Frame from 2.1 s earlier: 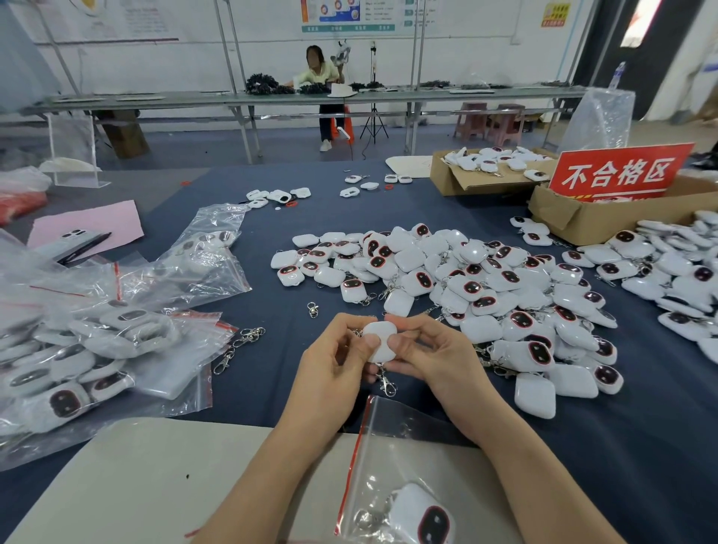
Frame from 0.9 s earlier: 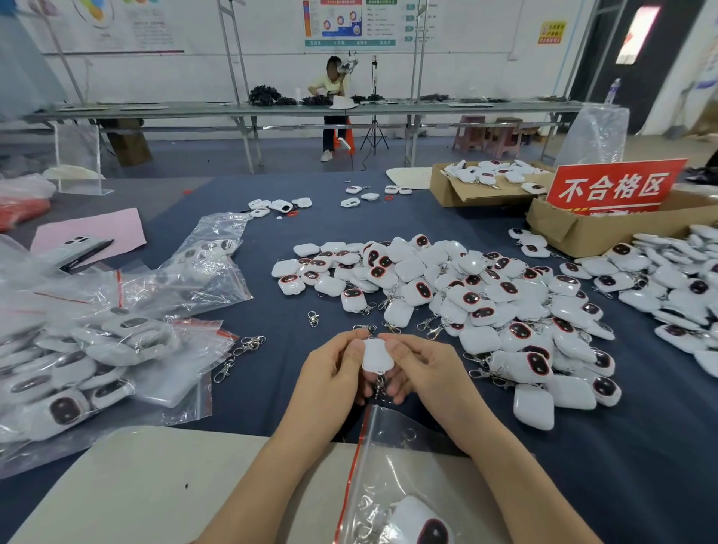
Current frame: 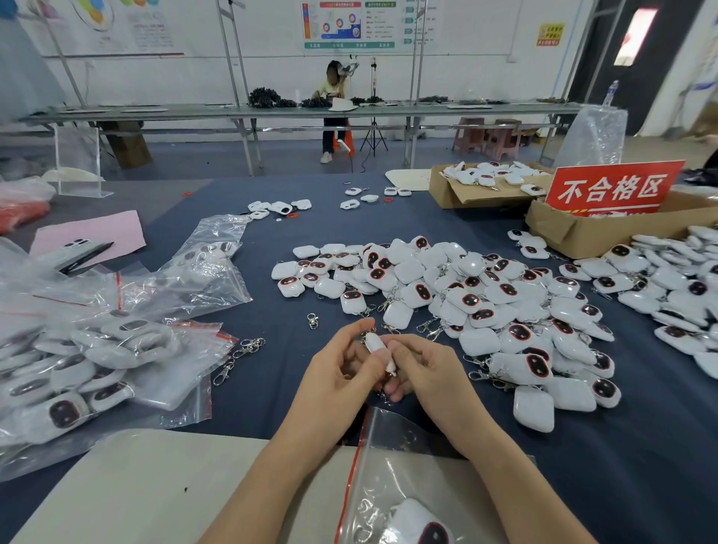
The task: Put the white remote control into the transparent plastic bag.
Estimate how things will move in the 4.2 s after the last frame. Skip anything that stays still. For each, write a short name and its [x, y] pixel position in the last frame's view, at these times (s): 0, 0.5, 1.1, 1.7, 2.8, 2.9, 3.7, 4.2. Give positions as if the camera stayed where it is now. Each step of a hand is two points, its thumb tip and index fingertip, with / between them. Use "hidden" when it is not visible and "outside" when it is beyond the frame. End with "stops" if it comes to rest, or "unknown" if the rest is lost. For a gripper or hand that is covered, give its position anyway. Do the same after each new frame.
transparent zip bag with red strip: [408, 479] [408, 479] [408, 479] [408, 479] [430, 504] [428, 504] [408, 490] [408, 490]
white keychain remote control: [379, 352] [369, 349] [371, 354] [385, 351] [400, 475] [409, 479] [409, 487] [409, 487]
white keychain remote control: [480, 342] [480, 342] [480, 342] [480, 342] [480, 342] [480, 342] [457, 347] [389, 358]
left hand: [382, 351]/[382, 325] [357, 345]/[367, 334] [355, 346]/[373, 339] [398, 361]/[391, 333] [355, 484]/[373, 478] [353, 484]/[365, 488] [340, 344]/[358, 330] [379, 344]/[386, 339]
right hand: [391, 343]/[373, 342] [383, 349]/[377, 338] [382, 359]/[386, 357] [387, 354]/[379, 339] [389, 428]/[361, 453] [386, 429]/[359, 454] [454, 351]/[449, 326] [395, 336]/[372, 329]

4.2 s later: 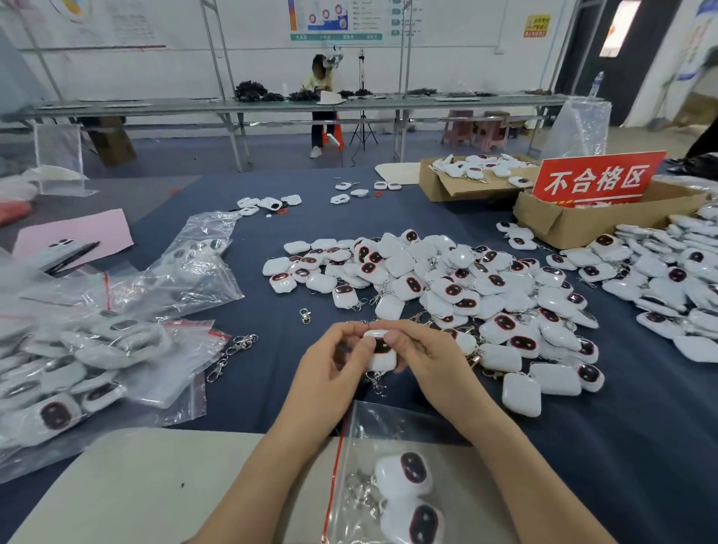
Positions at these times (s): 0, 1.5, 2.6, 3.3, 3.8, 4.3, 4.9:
left hand: [371, 336]/[377, 331] [371, 341]/[384, 334] [376, 353]/[388, 335] [392, 357]/[407, 322] [372, 342]/[388, 327] stops
right hand: [386, 328]/[363, 321] [385, 339]/[377, 330] [384, 341]/[375, 333] [383, 345]/[387, 329] [384, 349]/[386, 333] [388, 340]/[390, 345] [386, 340]/[386, 343]

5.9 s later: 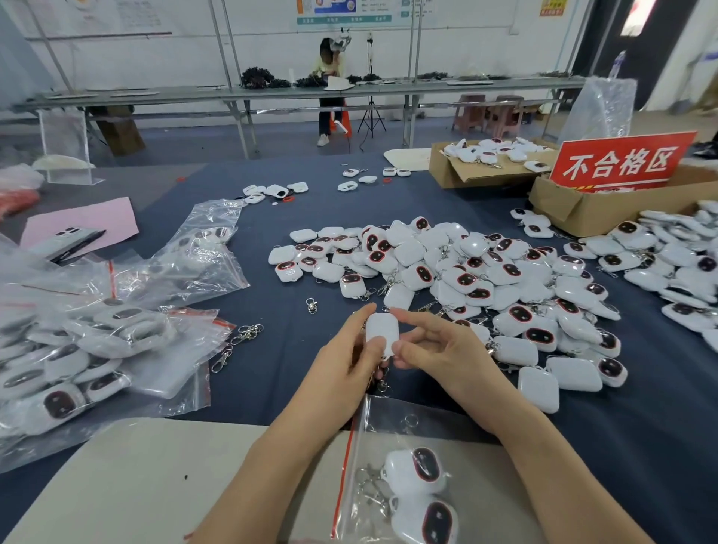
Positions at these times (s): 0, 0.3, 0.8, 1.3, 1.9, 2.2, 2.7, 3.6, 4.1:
white keychain remote control: [381, 334] [382, 336] [375, 343] [368, 327] [388, 331] [388, 334] [388, 335] [392, 329] [388, 338]
left hand: [380, 336]/[378, 301] [389, 339]/[385, 308] [382, 335]/[381, 331] [380, 329]/[376, 294] [370, 325]/[394, 308] [370, 326]/[396, 311] [386, 339]/[390, 319] [382, 336]/[391, 322] [379, 341]/[391, 331]
right hand: [394, 345]/[387, 310] [400, 344]/[392, 314] [392, 350]/[380, 329] [390, 338]/[385, 312] [403, 330]/[402, 323] [403, 327]/[401, 325] [394, 343]/[398, 328] [401, 330]/[390, 325] [395, 347]/[397, 333]

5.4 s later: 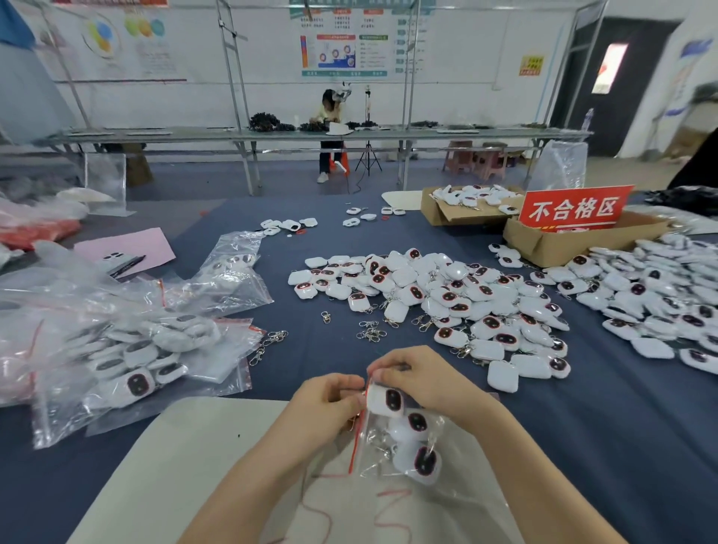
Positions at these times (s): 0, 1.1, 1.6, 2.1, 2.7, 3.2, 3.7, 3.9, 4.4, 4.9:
white keychain remote control: [385, 400] [403, 409] stops
white keychain remote control: [451, 338] [402, 337] [378, 325] [379, 333] [384, 332] [387, 328] [384, 332] [386, 329] stops
left hand: [360, 402]/[361, 386] [359, 332]/[373, 318] [371, 323]/[385, 312] [369, 333]/[383, 325] [374, 328]/[383, 314] [390, 334]/[394, 312] [384, 339]/[392, 316] [388, 338]/[390, 316] [404, 336]/[391, 309] [389, 337]/[380, 303]
right hand: [372, 375]/[364, 375] [394, 341]/[392, 306] [390, 330]/[385, 317] [382, 332]/[383, 322] [388, 332]/[386, 326] [393, 326]/[390, 321] [390, 332]/[388, 326] [393, 328]/[390, 322] [394, 329]/[379, 315] [390, 335]/[389, 305]

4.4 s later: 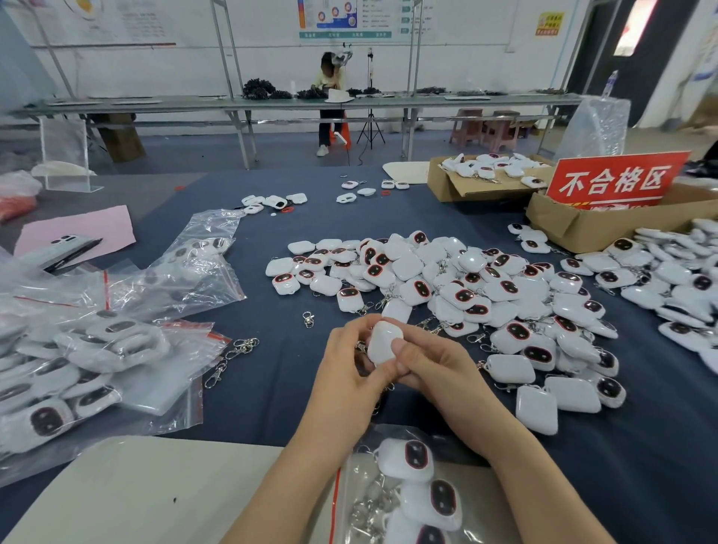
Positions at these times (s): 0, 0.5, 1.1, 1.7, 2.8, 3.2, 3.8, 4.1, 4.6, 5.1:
transparent zip bag with red strip: [402, 485] [402, 485] [402, 485] [402, 485] [402, 485] [402, 485] [402, 485] [420, 487] [426, 503] [423, 502]
white keychain remote control: [385, 343] [383, 337] [387, 346] [383, 341] [384, 336] [398, 342] [299, 447] [330, 482] outside outside
left hand: [406, 353]/[389, 317] [387, 351]/[375, 306] [380, 350]/[393, 323] [383, 345]/[387, 339] [383, 344]/[377, 322] [400, 358]/[394, 342] [303, 459]/[310, 445] [321, 507]/[338, 488] [331, 527]/[351, 467] [319, 462]/[361, 436]
right hand: [393, 343]/[373, 322] [388, 350]/[387, 308] [395, 338]/[391, 321] [393, 344]/[397, 343] [394, 347]/[391, 318] [397, 354]/[392, 331] [381, 370]/[355, 361] [355, 438]/[324, 419] [363, 429]/[343, 444] [371, 419]/[337, 420]

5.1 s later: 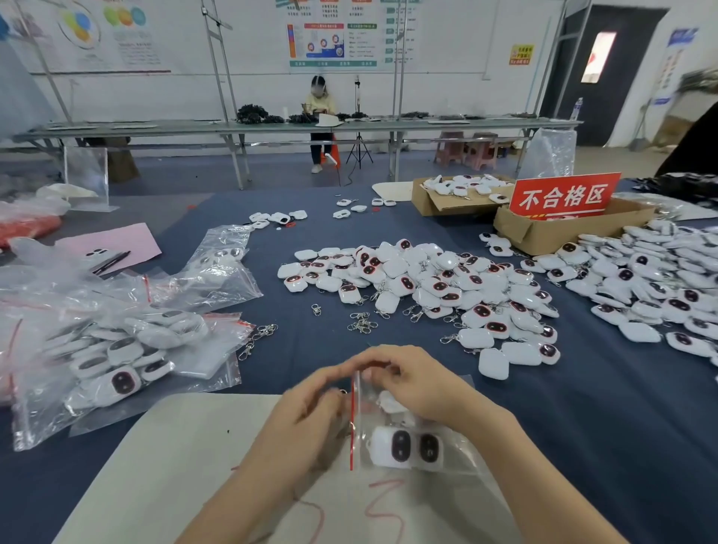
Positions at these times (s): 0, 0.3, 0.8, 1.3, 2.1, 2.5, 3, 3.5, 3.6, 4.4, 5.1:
white keychain remote control: [476, 339] [476, 339] [443, 345] [411, 351] [385, 326] [378, 332] [381, 330] [382, 329] [382, 329] [382, 325] [383, 322]
left hand: [335, 395]/[364, 373] [299, 354]/[318, 342] [331, 321]/[345, 308] [411, 348]/[398, 348] [376, 317]/[377, 308] [375, 320]/[382, 320] [377, 320]/[384, 316] [382, 331]/[386, 314] [383, 332]/[386, 314] [384, 326]/[382, 311] [388, 332]/[381, 299]
right hand: [370, 371]/[345, 370] [419, 326]/[413, 305] [419, 329]/[404, 316] [402, 302]/[392, 293] [390, 320]/[382, 304] [387, 324]/[379, 308] [389, 324]/[379, 312] [389, 323]/[380, 312] [389, 324]/[380, 311] [391, 319]/[387, 305] [392, 317]/[377, 304]

